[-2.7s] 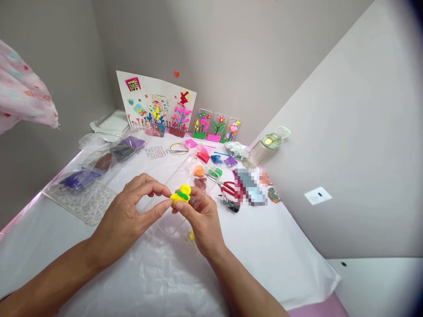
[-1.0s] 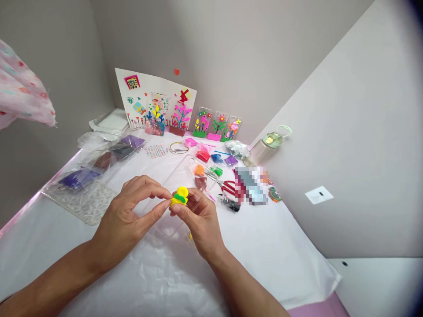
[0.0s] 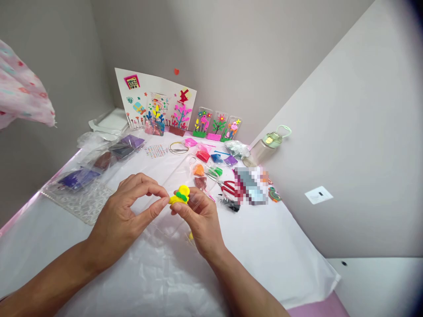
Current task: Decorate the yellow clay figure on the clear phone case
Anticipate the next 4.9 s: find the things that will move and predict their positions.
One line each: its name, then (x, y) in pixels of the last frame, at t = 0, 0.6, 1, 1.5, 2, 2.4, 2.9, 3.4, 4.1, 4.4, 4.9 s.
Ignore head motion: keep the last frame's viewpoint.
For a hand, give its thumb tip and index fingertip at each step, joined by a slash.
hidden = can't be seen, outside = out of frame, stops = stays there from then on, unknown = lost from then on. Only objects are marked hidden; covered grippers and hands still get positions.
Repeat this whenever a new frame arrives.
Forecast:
clear phone case with yellow clay figure: (180, 198) (178, 199) (172, 204) (171, 205) (179, 197) (180, 198) (181, 198) (179, 197) (173, 190) stops
left hand: (169, 199)/(167, 201) (169, 200)/(168, 202) (163, 202)/(160, 205) (162, 199)/(157, 204) (166, 200)/(170, 200) (165, 198)/(170, 198) (167, 200)/(170, 201) (167, 200)/(168, 203) (161, 187)/(161, 194) (169, 199)/(168, 195) (174, 198)/(170, 197)
right hand: (171, 204)/(175, 200) (168, 208)/(173, 199) (162, 212)/(168, 205) (161, 214)/(166, 205) (170, 205)/(174, 198) (171, 204)/(175, 198) (171, 204)/(175, 197) (172, 203)/(174, 197) (179, 197)/(178, 191) (179, 196)/(180, 186) (188, 196)/(182, 189)

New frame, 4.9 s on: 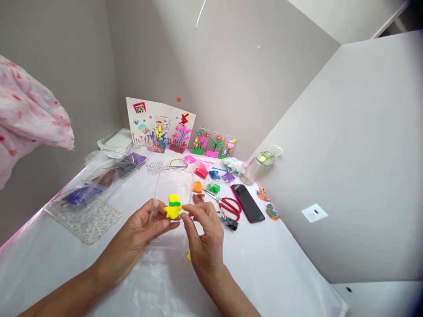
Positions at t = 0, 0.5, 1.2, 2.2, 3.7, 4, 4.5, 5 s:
clear phone case with yellow clay figure: (172, 209) (171, 210) (170, 211) (164, 214) (168, 215) stops
left hand: (173, 216)/(170, 215) (175, 215)/(175, 209) (174, 215)/(175, 210) (169, 214)/(171, 208) (176, 218)/(178, 217) (177, 218)/(179, 213) (175, 217)/(178, 213) (177, 220)/(178, 217)
right hand: (186, 214)/(181, 207) (184, 216)/(178, 209) (189, 214)/(187, 214) (175, 225)/(173, 218) (184, 219)/(176, 210) (184, 219)/(177, 214) (183, 218)/(177, 216) (180, 218)/(178, 219)

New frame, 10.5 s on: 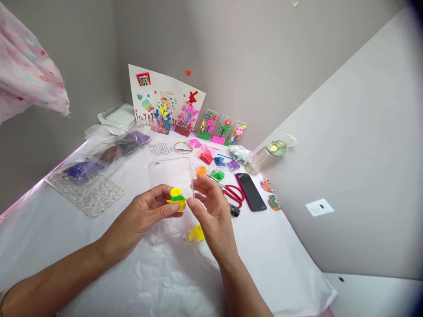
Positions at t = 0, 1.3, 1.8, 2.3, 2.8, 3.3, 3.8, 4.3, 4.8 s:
clear phone case with yellow clay figure: (173, 200) (179, 195) stops
left hand: (183, 202)/(183, 200) (181, 199)/(176, 187) (180, 198)/(175, 188) (181, 200)/(176, 189) (171, 195)/(174, 190) (173, 194)/(171, 195) stops
right hand: (187, 199)/(195, 182) (192, 188)/(196, 189) (180, 198)/(184, 191) (178, 200)/(184, 191) (183, 194)/(187, 188) (178, 198)/(183, 190) (177, 200)/(182, 192) (174, 205)/(182, 190) (173, 204)/(181, 189)

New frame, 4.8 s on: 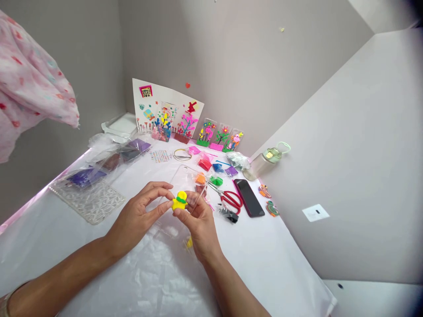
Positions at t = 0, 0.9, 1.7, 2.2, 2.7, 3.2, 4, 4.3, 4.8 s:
clear phone case with yellow clay figure: (180, 203) (180, 202) (179, 195) (172, 198) (170, 196) (173, 202) stops
small bag of black clay: (229, 215) (229, 215) (229, 215) (229, 215) (229, 215) (229, 215) (229, 215) (229, 215) (209, 204)
left hand: (173, 201)/(173, 202) (174, 200)/(170, 195) (171, 193)/(167, 187) (177, 202)/(170, 184) (166, 195)/(165, 177) (164, 199)/(165, 186) (175, 161)/(172, 161) (159, 169)/(155, 166) (195, 197)/(199, 192)
right hand: (173, 210)/(181, 196) (173, 209)/(182, 196) (182, 201)/(188, 193) (177, 205)/(183, 197) (206, 188)/(206, 186) (254, 187)/(244, 191) (242, 182)/(236, 187) (227, 214)/(224, 203) (207, 209)/(204, 199)

